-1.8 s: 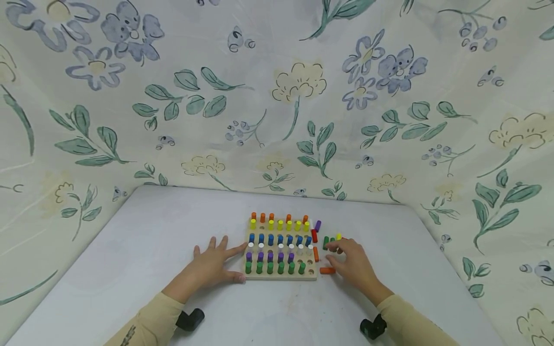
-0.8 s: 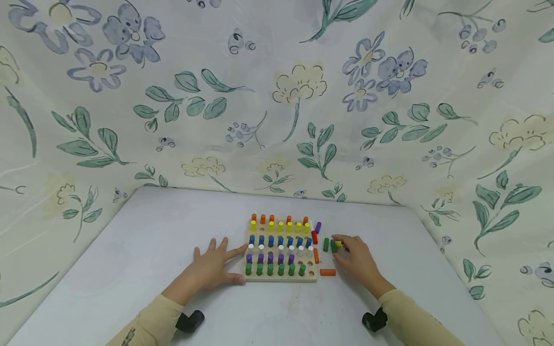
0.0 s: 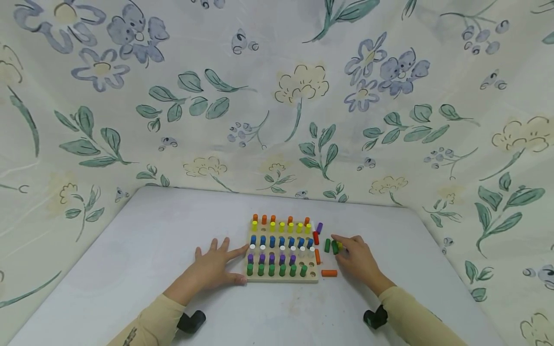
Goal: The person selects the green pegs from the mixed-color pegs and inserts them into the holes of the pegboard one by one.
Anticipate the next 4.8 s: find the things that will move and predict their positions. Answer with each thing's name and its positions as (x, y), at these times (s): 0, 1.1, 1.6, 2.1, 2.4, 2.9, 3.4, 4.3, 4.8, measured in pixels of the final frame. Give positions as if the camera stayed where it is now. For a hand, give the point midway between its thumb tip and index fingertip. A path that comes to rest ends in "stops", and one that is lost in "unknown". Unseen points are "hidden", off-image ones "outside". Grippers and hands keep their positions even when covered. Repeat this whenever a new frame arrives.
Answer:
green cylindrical peg: (335, 247) (335, 257) (335, 258) (336, 257) (335, 257) (334, 259) (331, 260) (323, 265) (319, 268)
right hand: (319, 245) (320, 246) (321, 247) (319, 252) (320, 254) (319, 255) (316, 257) (308, 259) (305, 261)

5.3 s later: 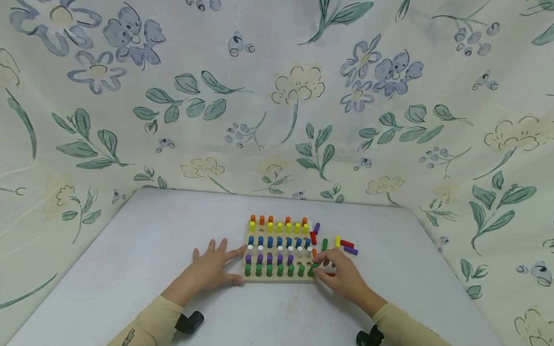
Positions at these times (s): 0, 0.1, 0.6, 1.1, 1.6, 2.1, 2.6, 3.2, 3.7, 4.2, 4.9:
green cylindrical peg: (325, 245) (325, 245) (325, 245) (325, 245) (325, 245) (325, 245) (325, 245) (325, 245) (324, 246) (324, 249) (325, 258)
right hand: (298, 264) (298, 265) (296, 268) (298, 266) (303, 258) (308, 255) (312, 249) (311, 244) (309, 243) (308, 243) (314, 241)

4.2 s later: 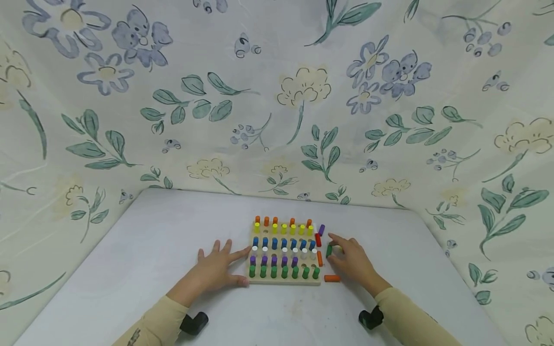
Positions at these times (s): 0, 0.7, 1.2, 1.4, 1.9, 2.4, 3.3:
green cylindrical peg: (329, 251) (330, 260) (332, 258) (332, 258) (331, 259) (329, 262) (318, 262)
right hand: (313, 244) (318, 243) (315, 248) (315, 251) (315, 257) (313, 258) (305, 257)

